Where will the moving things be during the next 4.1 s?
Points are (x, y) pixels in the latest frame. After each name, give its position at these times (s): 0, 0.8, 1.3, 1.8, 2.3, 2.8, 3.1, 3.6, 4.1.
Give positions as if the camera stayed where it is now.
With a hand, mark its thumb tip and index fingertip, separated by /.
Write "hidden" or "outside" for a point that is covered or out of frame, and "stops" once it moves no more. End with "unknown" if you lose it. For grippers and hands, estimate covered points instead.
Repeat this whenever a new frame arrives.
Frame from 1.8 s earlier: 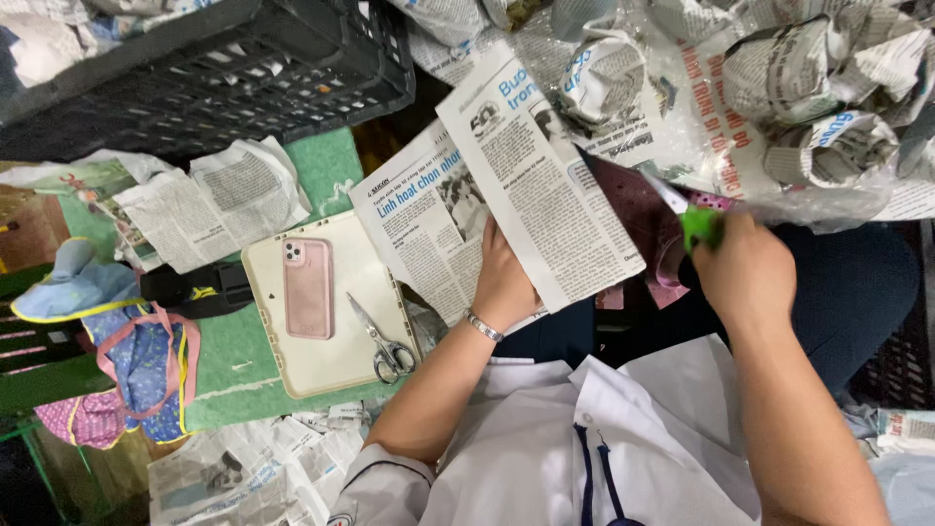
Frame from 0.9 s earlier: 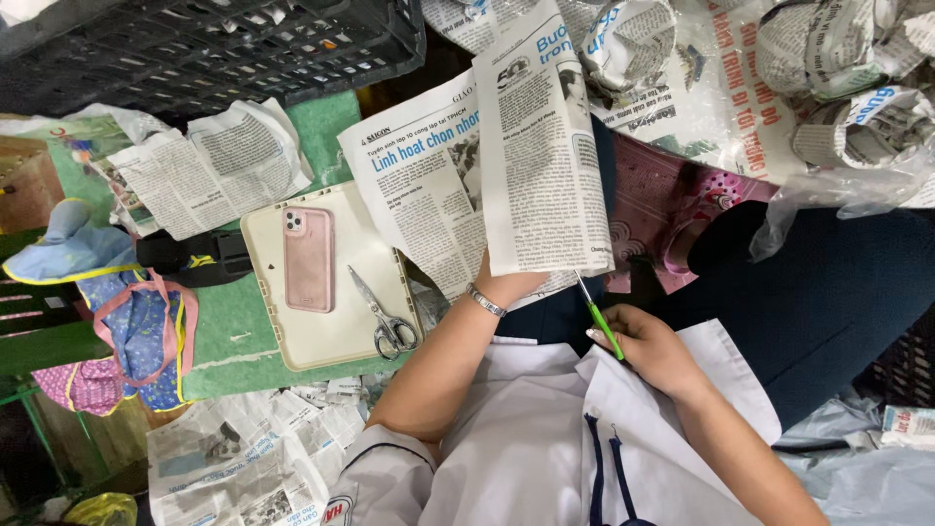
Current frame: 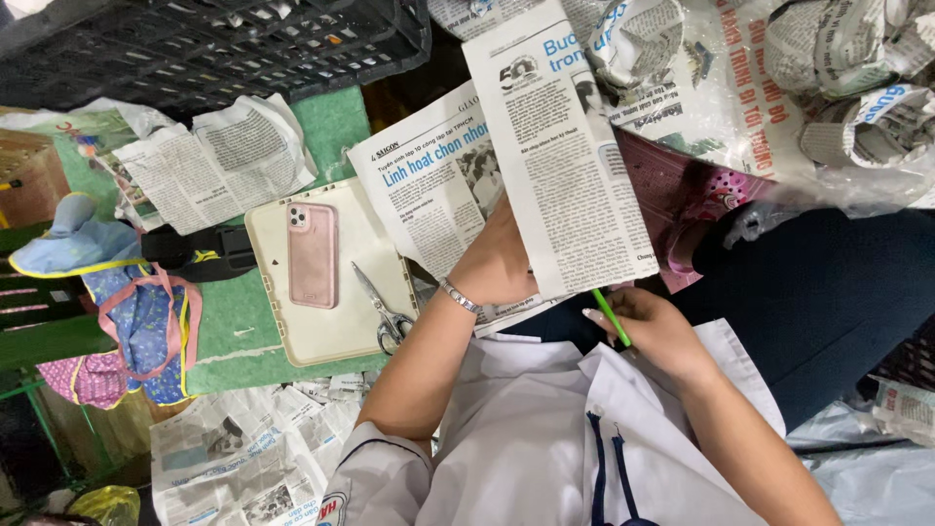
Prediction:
green-handled scissors: (608, 313) (601, 295) (628, 346) (611, 282) (595, 270) (590, 255) (589, 250) (601, 264) (605, 270)
newspaper sheet with blue headline: (467, 197) (482, 203) (480, 209) (495, 207) (485, 206) (492, 207) (490, 215) (494, 215) (503, 220)
left hand: (570, 273)/(577, 206) (566, 300)/(561, 194) (568, 302)/(570, 186) (563, 307)/(571, 190) (575, 303)/(565, 190) (578, 313)/(577, 216) (576, 321)/(582, 227) (576, 328)/(583, 235) (579, 331)/(576, 239)
right hand: (594, 317)/(597, 316) (593, 300)/(598, 307) (633, 373)/(627, 349) (615, 301)/(606, 303) (591, 285)/(591, 290) (588, 275)/(588, 279) (586, 267)/(591, 275) (595, 282)/(609, 303) (601, 288)/(603, 302)

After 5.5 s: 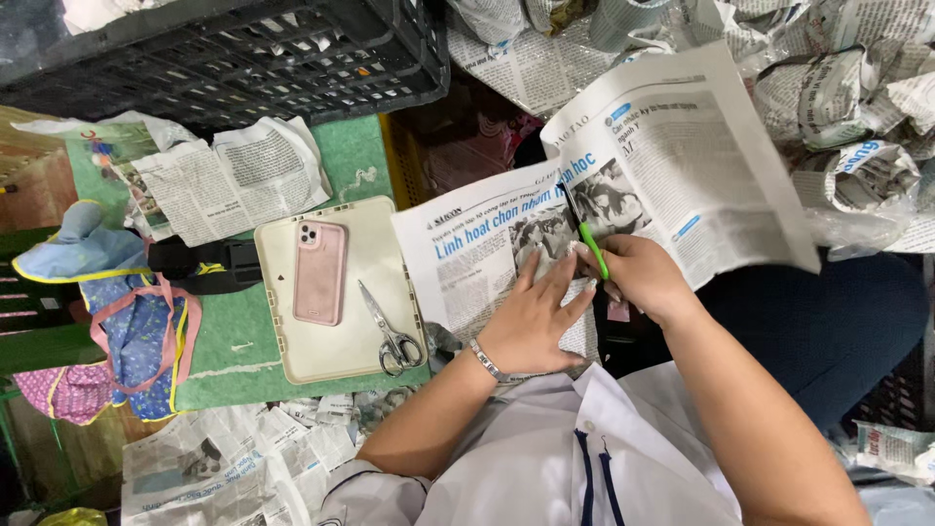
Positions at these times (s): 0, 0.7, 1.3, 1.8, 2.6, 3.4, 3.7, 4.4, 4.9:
green-handled scissors: (584, 234) (645, 197) (726, 107) (675, 144) (697, 127) stops
newspaper sheet with blue headline: (494, 263) (520, 269) (496, 266) (522, 265) (525, 230) (548, 208) (565, 235) (564, 235) (535, 230)
newspaper piece with text columns: (679, 168) (751, 110) (748, 52) (755, 87) (732, 181) stops
white ceramic cup with blue flowers: hidden hidden outside outside outside outside (837, 60) (575, 270) (562, 307)
left hand: (583, 364)/(599, 285) (593, 334)/(571, 259) (593, 313)/(573, 253) (590, 290)/(588, 250) (596, 255)/(598, 211) (597, 273)/(588, 216) (618, 280)/(585, 196) (589, 310)/(563, 235) (557, 345)/(579, 285)
right hand: (579, 249)/(586, 270) (641, 205)/(655, 200) (709, 150)/(770, 128) (685, 147)/(706, 119) (719, 119)/(731, 99) outside (845, 138)/(854, 125) (635, 298)/(662, 266) (605, 311)/(591, 315)

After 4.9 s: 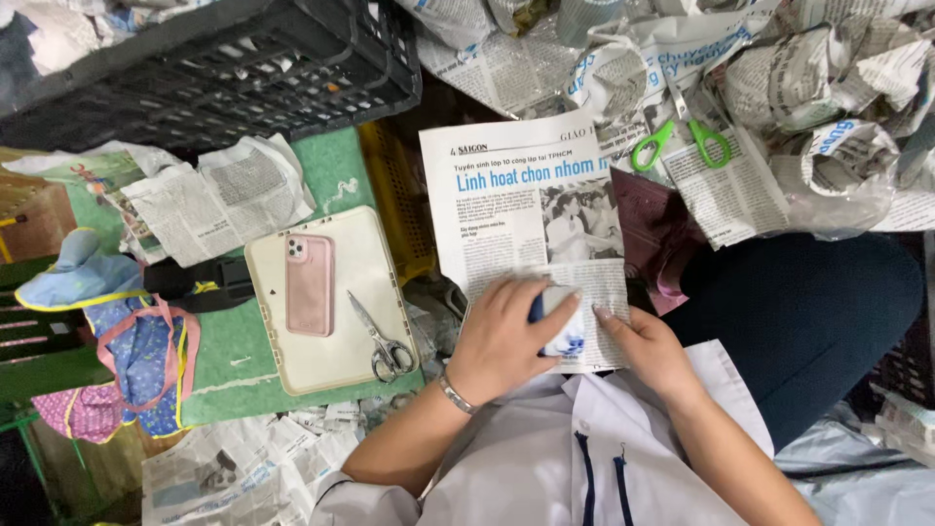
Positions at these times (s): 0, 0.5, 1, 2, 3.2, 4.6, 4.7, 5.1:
newspaper sheet with blue headline: (529, 241) (535, 248) (539, 252) (541, 241) (568, 237) (579, 262) (579, 253) (558, 244)
white ceramic cup with blue flowers: (558, 321) (568, 323) (562, 318) (569, 316) (560, 278) (579, 269) (579, 258) (563, 245)
left hand: (556, 359)/(574, 298) (571, 361)/(555, 287) (576, 354)/(549, 280) (582, 361)/(563, 278) (567, 327)/(583, 298) (571, 316)/(571, 249) (572, 306)/(567, 233) (547, 303)/(557, 240)
right hand: (606, 318)/(593, 323) (599, 373)/(581, 349) (578, 377)/(605, 362) (585, 385)/(574, 382) (587, 275)/(571, 250) (603, 318)/(600, 220) (607, 345)/(583, 250) (575, 282)/(570, 207)

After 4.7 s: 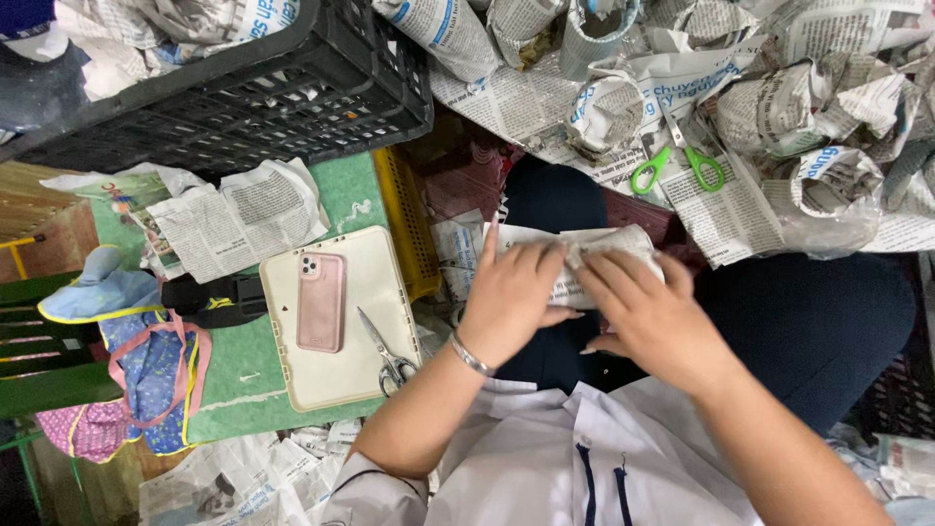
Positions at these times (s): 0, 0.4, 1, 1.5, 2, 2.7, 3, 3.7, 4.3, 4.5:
newspaper sheet with blue headline: (573, 266) (553, 257) (572, 297) (589, 319) (594, 324) (629, 405) (626, 396) (603, 329) (598, 334) (598, 319)
white ceramic cup with blue flowers: (573, 270) (558, 258) (567, 296) (580, 312) (583, 328) (625, 401) (622, 394) (597, 332) (593, 335) (593, 322)
left hand: (567, 316)/(561, 246) (543, 313)/(552, 253) (555, 300)/(569, 274) (575, 304)/(574, 275) (595, 395)/(588, 276) (588, 462)/(645, 382) (600, 452)/(636, 384) (614, 386)/(603, 298) (618, 394)/(609, 298) (623, 373)/(602, 289)
right hand: (601, 354)/(576, 262) (569, 293)/(564, 222) (574, 310)/(589, 302) (622, 297)/(609, 301) (619, 384)/(647, 364) (652, 390)/(626, 257) (634, 394)/(627, 371) (624, 385)/(634, 348) (596, 389)/(596, 357) (594, 360)/(610, 331)

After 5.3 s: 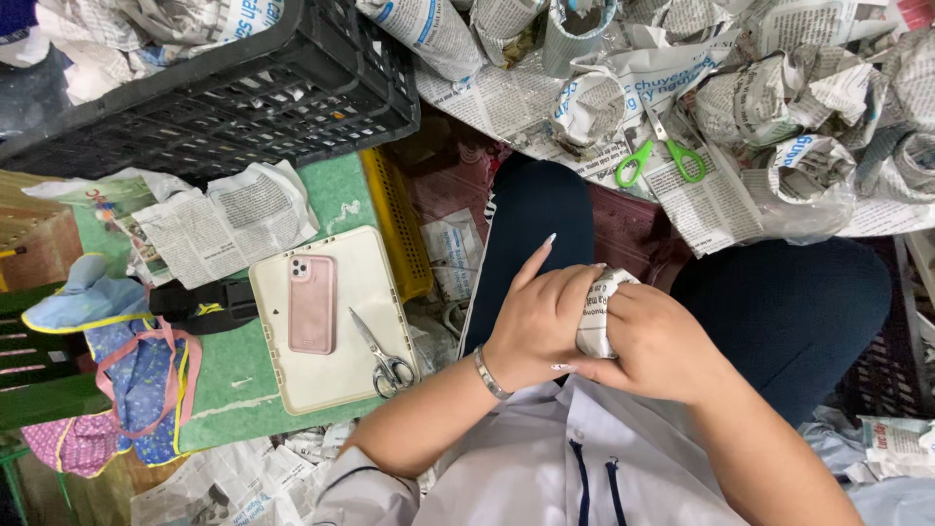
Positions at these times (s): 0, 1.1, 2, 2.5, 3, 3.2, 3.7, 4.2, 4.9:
newspaper sheet with blue headline: (599, 313) (606, 287) (532, 326) (533, 319) (535, 323) (533, 325) (536, 306) (537, 304) (546, 298)
white ceramic cup with blue flowers: (593, 314) (603, 309) (526, 313) (530, 317) (532, 321) (533, 325) (536, 306) (537, 304) (546, 298)
left hand: (606, 330)/(597, 269) (551, 301)/(589, 321) (542, 329)/(526, 274) (549, 335)/(531, 276) (554, 340)/(534, 274) (552, 333)/(528, 276) (555, 333)/(529, 275) (559, 338)/(537, 272) (549, 301)/(530, 262)
right hand: (571, 374)/(592, 332) (587, 361)/(584, 287) (573, 343)/(547, 286) (545, 322)/(535, 278) (534, 300)/(516, 278) (545, 325)/(518, 285) (542, 330)/(532, 298) (544, 312)/(536, 274) (556, 292)/(543, 252)

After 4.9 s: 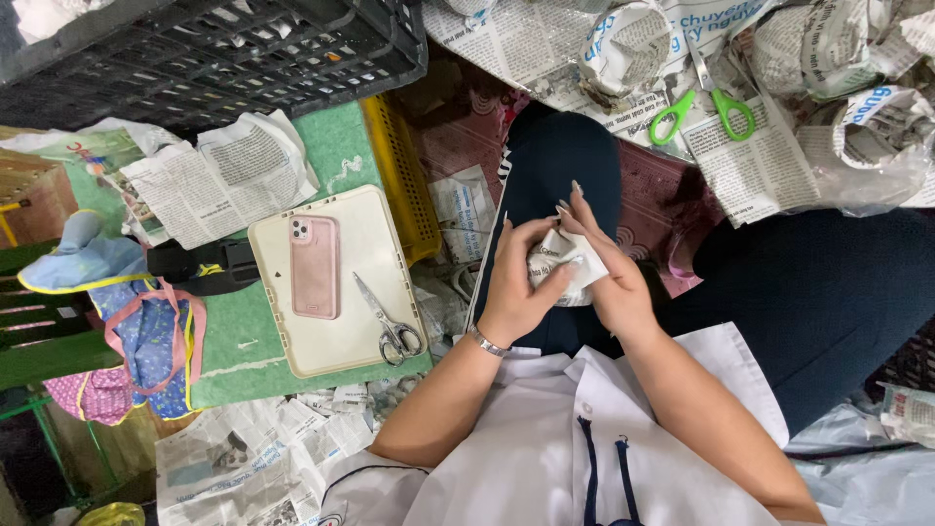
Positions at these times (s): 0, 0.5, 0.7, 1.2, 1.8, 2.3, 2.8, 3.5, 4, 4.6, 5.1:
newspaper sheet with blue headline: (565, 266) (555, 272) (562, 277) (549, 264) (578, 256) (611, 249) (529, 66) (536, 44) (532, 53) stops
white ceramic cup with blue flowers: (565, 266) (555, 272) (562, 277) (549, 264) (578, 256) (611, 249) (529, 66) (536, 44) (532, 53) stops
left hand: (568, 270)/(549, 227) (569, 270)/(573, 237) (560, 260)/(577, 233) (509, 253)/(528, 195) (567, 284)/(551, 189) (648, 277)/(607, 210) (551, 79)/(521, 9) (554, 58)/outside (653, 201)/(656, 181) (649, 197)/(648, 182) (614, 196)/(604, 199)
right hand: (576, 259)/(564, 216) (531, 325)/(539, 263) (540, 311)/(552, 241) (539, 278)/(544, 241) (593, 249)/(589, 216) (648, 211)/(595, 199) (706, 219)/(700, 190) (873, 162)/(865, 136) (765, 163)/(792, 141) outside outside

